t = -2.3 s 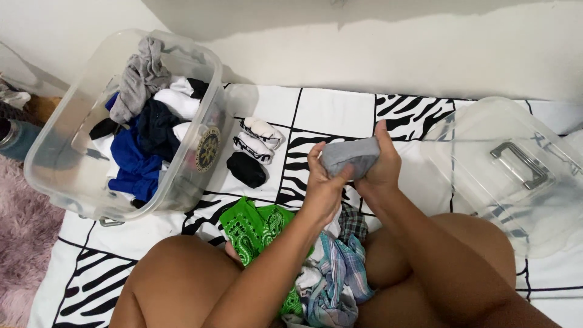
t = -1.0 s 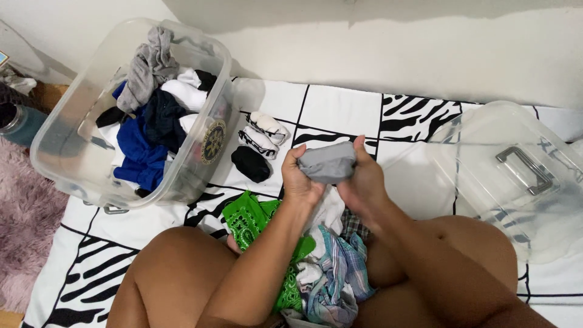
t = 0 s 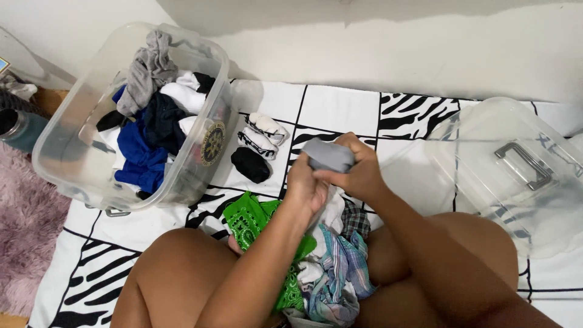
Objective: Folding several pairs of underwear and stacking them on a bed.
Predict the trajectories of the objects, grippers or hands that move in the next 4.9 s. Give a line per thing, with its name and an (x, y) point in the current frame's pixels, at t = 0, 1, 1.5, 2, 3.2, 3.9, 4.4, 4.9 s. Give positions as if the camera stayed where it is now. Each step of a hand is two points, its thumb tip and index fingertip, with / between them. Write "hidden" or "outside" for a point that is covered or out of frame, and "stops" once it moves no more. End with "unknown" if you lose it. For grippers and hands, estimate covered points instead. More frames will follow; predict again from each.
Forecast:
rolled blue-gray underwear: (328, 156) (306, 155) (351, 147) (351, 167) (277, 114) stops
light gray briefs with white waistband: (148, 70) (148, 70) (148, 70) (148, 70) (151, 60) (331, 208) (331, 171) (358, 157)
left hand: (309, 150)/(325, 150) (283, 141)/(291, 139) (326, 153)/(333, 157) (314, 149)/(347, 156) (141, 75)/(123, 78) (327, 192)/(338, 181) (249, 160)/(247, 150) (281, 174)/(325, 152)
right hand: (320, 171)/(335, 160) (332, 145)/(309, 148) (384, 127)/(357, 129) (378, 126)/(373, 156) (298, 126)/(293, 102) (364, 195)/(341, 177) (405, 148)/(402, 145) (418, 144)/(397, 135)

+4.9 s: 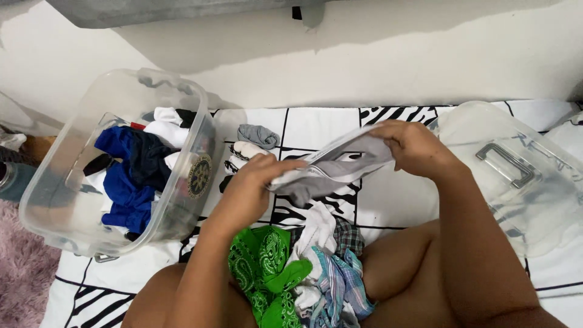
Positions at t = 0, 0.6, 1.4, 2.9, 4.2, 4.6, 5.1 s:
light gray briefs with white waistband: (332, 168) (332, 158) (312, 185) (297, 202) (317, 184) (345, 184) (332, 160)
left hand: (262, 191)/(301, 167) (271, 177)/(279, 167) (232, 189)/(237, 195) (238, 166)/(240, 171) (215, 190)/(208, 191) (280, 163)/(277, 156) (294, 212)/(294, 202)
right hand: (389, 150)/(369, 143) (395, 142)/(376, 110) (409, 134)/(426, 146) (469, 156)/(467, 163) (398, 160)/(401, 158) (406, 132)/(412, 126) (393, 186)/(391, 180)

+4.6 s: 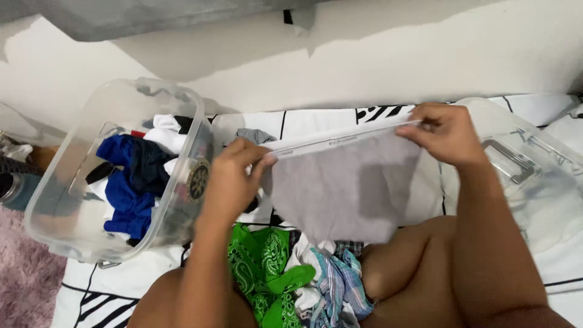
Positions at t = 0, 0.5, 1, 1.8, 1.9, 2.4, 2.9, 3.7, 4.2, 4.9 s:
light gray briefs with white waistband: (342, 185) (331, 162) (334, 160) (334, 157) (334, 157) (333, 159) (330, 159) (327, 150) stops
left hand: (275, 166)/(272, 159) (294, 214)/(294, 204) (298, 199)/(296, 196) (323, 201)/(320, 185) (326, 200)/(322, 182) (300, 179)/(290, 175) (329, 199)/(334, 186) (324, 177)/(326, 170) (325, 180)/(327, 161) (315, 159)/(312, 154)
right hand: (403, 132)/(409, 126) (392, 186)/(390, 180) (383, 187)/(394, 187) (363, 195)/(358, 181) (360, 197)/(354, 178) (356, 195)/(351, 183) (357, 185)/(353, 178) (352, 167)/(367, 155) (340, 183)/(332, 166) (337, 159)/(351, 151)

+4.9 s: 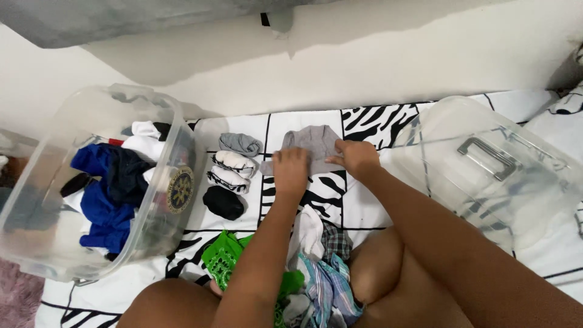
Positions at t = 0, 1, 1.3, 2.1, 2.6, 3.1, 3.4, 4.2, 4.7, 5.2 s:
light gray briefs with white waistband: (315, 149) (323, 163) (315, 165) (311, 187) (312, 189) (301, 190) (293, 192) (305, 189) (287, 189) (282, 182)
left hand: (305, 163)/(302, 158) (317, 169)/(309, 161) (313, 185)/(307, 173) (308, 195)/(309, 186) (316, 193)/(315, 187) (293, 203)/(281, 189) (278, 199)/(274, 192) (308, 204)/(296, 199) (281, 182)/(282, 183) (279, 179)/(270, 181)
right hand: (327, 162)/(341, 153) (331, 168)/(336, 162) (328, 184)/(325, 174) (320, 182)/(327, 174) (327, 180)/(324, 183) (314, 192)/(313, 181) (309, 200)/(315, 191) (297, 198)/(314, 193) (299, 184)/(293, 190) (309, 172)/(309, 168)

